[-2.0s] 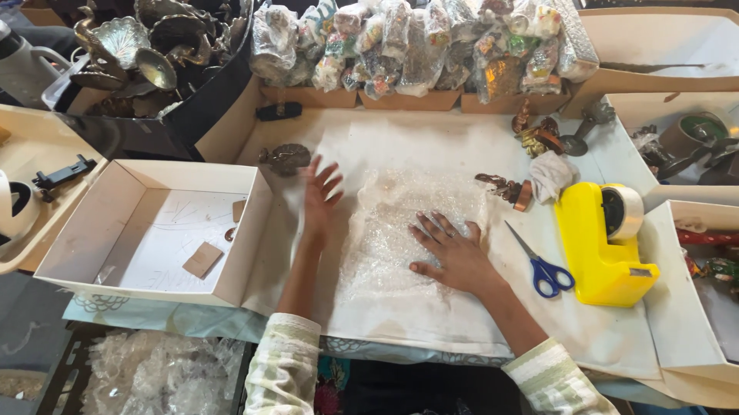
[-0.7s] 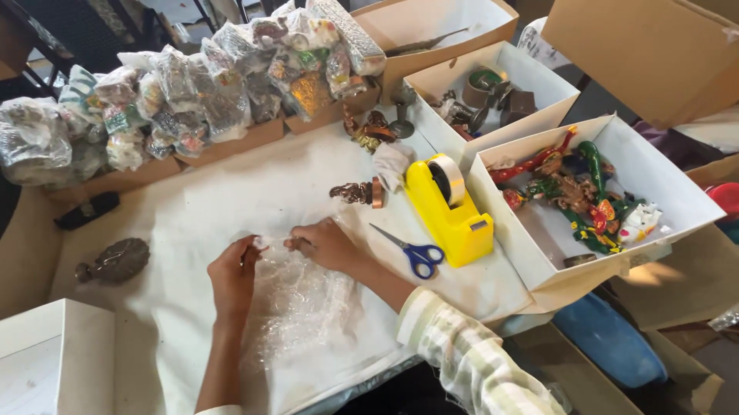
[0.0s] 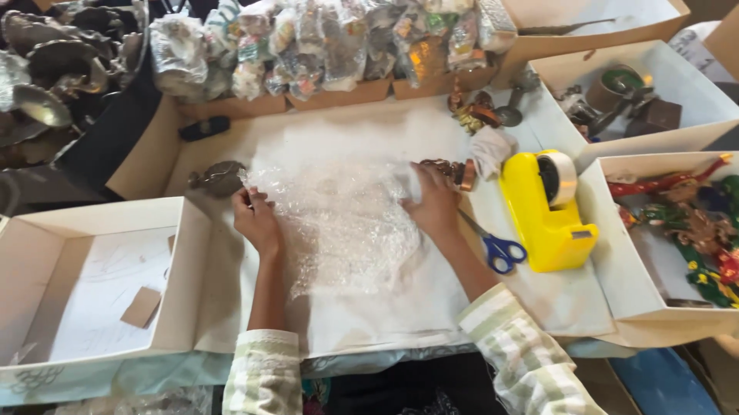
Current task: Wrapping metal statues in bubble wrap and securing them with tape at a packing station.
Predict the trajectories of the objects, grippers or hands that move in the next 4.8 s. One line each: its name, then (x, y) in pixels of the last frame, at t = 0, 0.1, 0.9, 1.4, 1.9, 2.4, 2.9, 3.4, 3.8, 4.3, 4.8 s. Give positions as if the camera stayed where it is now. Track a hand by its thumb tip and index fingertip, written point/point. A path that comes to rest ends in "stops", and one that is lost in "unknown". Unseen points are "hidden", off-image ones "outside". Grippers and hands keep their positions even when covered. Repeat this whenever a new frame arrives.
clear bubble wrap sheet: (341, 228) (337, 224) (347, 223) (346, 225) (351, 226) (346, 248) stops
left hand: (253, 188)/(257, 188) (250, 188)/(249, 187) (363, 221)/(341, 187) (366, 224)/(338, 185) (376, 236)/(375, 203) (369, 218)/(368, 212) (361, 225)/(369, 204) (366, 220)/(369, 189) (368, 218)/(366, 185) (370, 218)/(363, 183) (372, 227)/(379, 199)
right hand: (401, 203)/(409, 164) (401, 201)/(417, 164) (410, 173)/(413, 169) (426, 170)/(428, 166) (446, 160)/(465, 140) (395, 196)/(400, 191) (389, 202)/(390, 193) (381, 198)/(388, 191) (392, 191)/(395, 187) (395, 187)/(399, 184) (384, 192)/(392, 180)

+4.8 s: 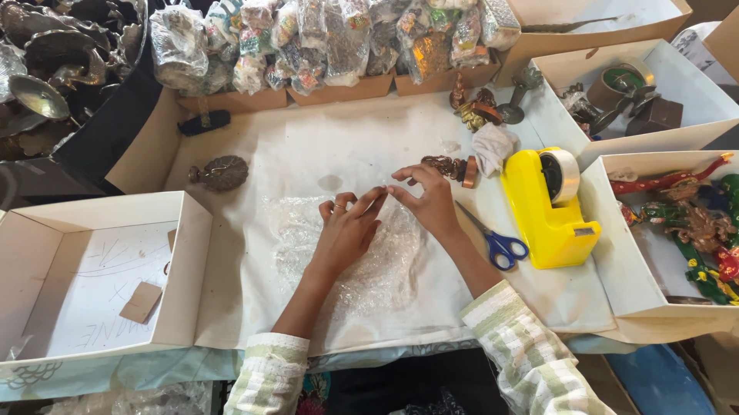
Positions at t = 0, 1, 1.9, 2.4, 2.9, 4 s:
clear bubble wrap sheet: (346, 249) (350, 246) (344, 248) (349, 248) (352, 230) (349, 230)
left hand: (375, 224)/(382, 196) (381, 222)/(390, 195) (375, 218)/(379, 193) (374, 219)/(370, 218) (371, 221)/(364, 188) (380, 220)/(369, 190)
right hand: (388, 189)/(396, 177) (481, 150)/(485, 141) (509, 155)/(517, 148) (507, 153)/(509, 143) (493, 143)/(476, 139) (405, 212)/(421, 215)

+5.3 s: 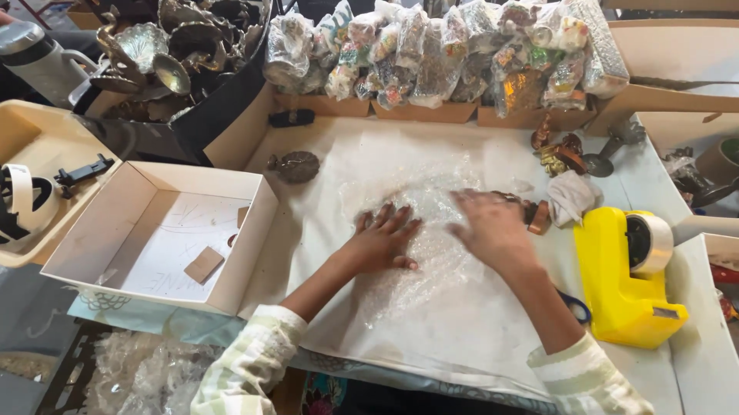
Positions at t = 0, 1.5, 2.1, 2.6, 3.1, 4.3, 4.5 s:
clear bubble wrap sheet: (421, 244) (403, 221) stops
metal peacock statue with scalloped dish: (196, 46) (196, 46) (203, 50) (202, 43) (203, 33) (185, 23) (194, 35)
left hand: (415, 268)/(418, 219) (215, 99)/(221, 46) (194, 77)/(194, 59) (191, 53)/(194, 55) (194, 41)/(196, 47) (185, 52)/(165, 10) (186, 60)/(183, 36)
right hand: (451, 226)/(460, 192) (407, 257)/(403, 220) stops

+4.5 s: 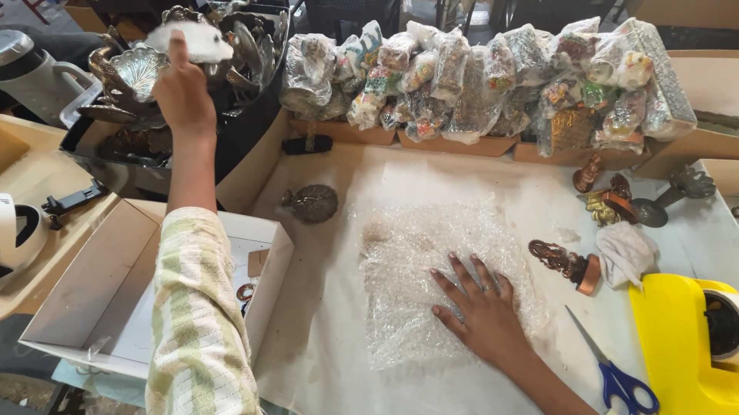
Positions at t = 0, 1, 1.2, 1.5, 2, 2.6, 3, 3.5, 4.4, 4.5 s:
metal peacock statue with scalloped dish: (194, 51) (171, 57) (175, 58) (172, 56) (184, 59) (193, 65) (190, 63) (186, 58) (215, 68) (215, 70)
left hand: (184, 74)/(181, 46) (197, 83)/(163, 64) (202, 87)/(177, 75) (189, 83)/(185, 68) (196, 91)/(198, 82) (193, 71)/(206, 80) (197, 62)/(200, 82) (191, 56)/(199, 61) (190, 68)/(213, 58) (192, 69)/(212, 65)

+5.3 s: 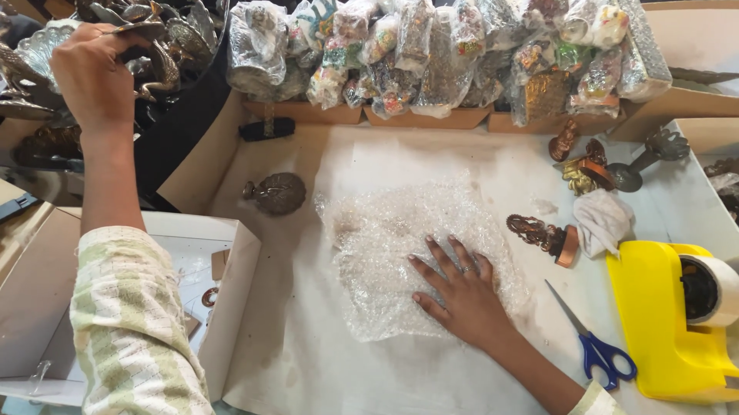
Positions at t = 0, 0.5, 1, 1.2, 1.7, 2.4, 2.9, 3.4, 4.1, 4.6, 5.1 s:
clear bubble wrap sheet: (416, 259) (416, 259) (416, 259) (416, 259) (416, 259) (433, 282) (423, 279) (415, 286) (421, 291) (421, 294) (419, 288)
metal peacock statue with scalloped dish: (141, 48) (135, 49) (153, 70) (153, 76) (360, 215) (530, 223) (534, 212) (455, 250) (433, 266) stops
left hand: (105, 58)/(144, 38) (91, 52)/(118, 28) (116, 72)/(141, 57) (120, 89)/(134, 64) (306, 233)/(325, 222) (451, 270)/(461, 250) (472, 304)/(476, 265) (426, 266)/(416, 232) (428, 292)/(397, 247) (380, 246)/(345, 205) (346, 230)/(303, 216)
right hand: (416, 299)/(413, 259) (416, 298)/(413, 258) (416, 302)/(413, 263) (416, 301)/(415, 263) (454, 285)/(449, 246) (555, 242)/(541, 234) (564, 253)/(555, 241) (443, 314)/(464, 293) (427, 325)/(441, 306) (424, 328)/(430, 305) (425, 327)/(430, 307)

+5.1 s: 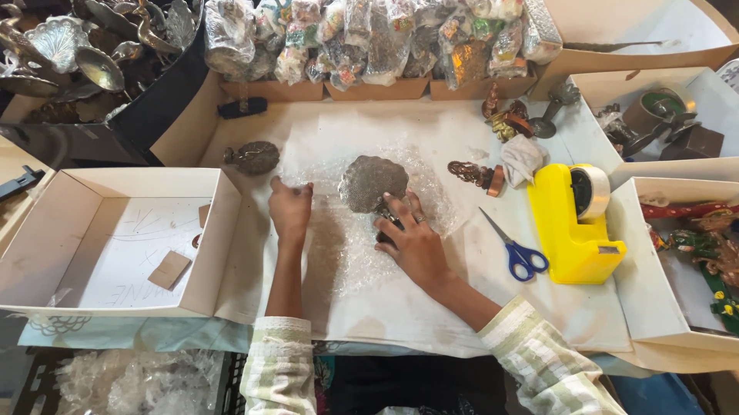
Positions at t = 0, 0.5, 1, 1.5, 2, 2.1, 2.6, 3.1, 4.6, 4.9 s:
clear bubble wrap sheet: (372, 219) (374, 212) (397, 207) (397, 210) (395, 211) (399, 210) (382, 213) (380, 211) (386, 195) (381, 197)
left hand: (309, 184)/(272, 176) (315, 167)/(309, 166) (376, 197)/(376, 180) (379, 212)/(378, 180) (382, 213)/(383, 184) (384, 213)/(384, 185) (382, 214)/(388, 194) (373, 199)/(373, 185) (365, 193)/(348, 172) (366, 193)/(348, 172)
right hand: (377, 247)/(378, 227) (377, 247)/(379, 228) (379, 247)/(383, 225) (424, 250)/(418, 186) (461, 237)/(458, 228) (459, 224)/(456, 218) (398, 185)/(392, 174) (387, 185)/(383, 172) (425, 113)/(429, 113) (404, 124)/(410, 111)

